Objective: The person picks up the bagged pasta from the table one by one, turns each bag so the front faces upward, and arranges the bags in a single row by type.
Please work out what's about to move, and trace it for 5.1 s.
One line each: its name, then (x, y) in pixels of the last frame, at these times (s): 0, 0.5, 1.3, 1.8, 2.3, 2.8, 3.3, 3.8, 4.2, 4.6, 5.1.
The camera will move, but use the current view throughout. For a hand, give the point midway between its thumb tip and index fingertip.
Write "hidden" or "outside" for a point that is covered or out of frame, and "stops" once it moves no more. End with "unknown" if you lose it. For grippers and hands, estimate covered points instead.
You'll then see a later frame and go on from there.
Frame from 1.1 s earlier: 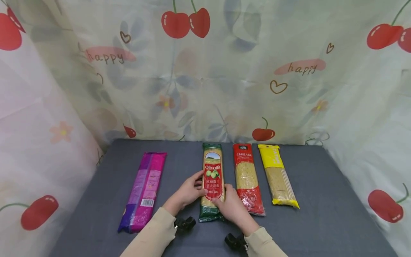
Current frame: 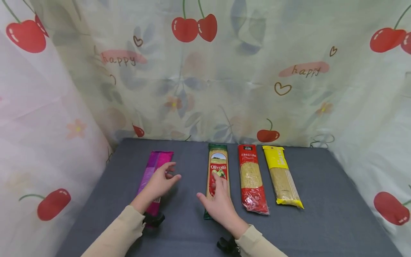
purple and pink spaghetti bag: (152, 186) (152, 186) (156, 189) (159, 189) (159, 190) (158, 191) (162, 185) (170, 176) (178, 169) (181, 167) (180, 165)
left hand: (180, 168) (162, 163) (162, 168) (166, 153) (168, 155) (166, 155) (171, 144) (173, 134) (178, 130) (181, 134) (168, 136)
right hand: (205, 180) (190, 187) (182, 191) (169, 205) (168, 208) (168, 209) (166, 209) (176, 196) (183, 187) (187, 184) (187, 185)

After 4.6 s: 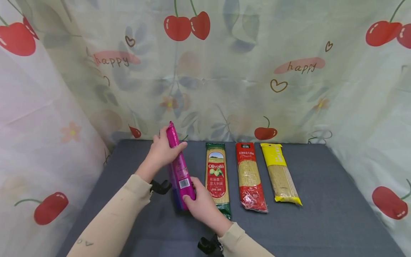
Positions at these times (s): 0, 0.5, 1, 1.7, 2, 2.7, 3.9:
purple and pink spaghetti bag: (178, 168) (177, 166) (176, 164) (175, 166) (175, 168) (178, 174) (183, 178)
left hand: (177, 134) (164, 137) (161, 136) (159, 133) (162, 133) (170, 138) (178, 162)

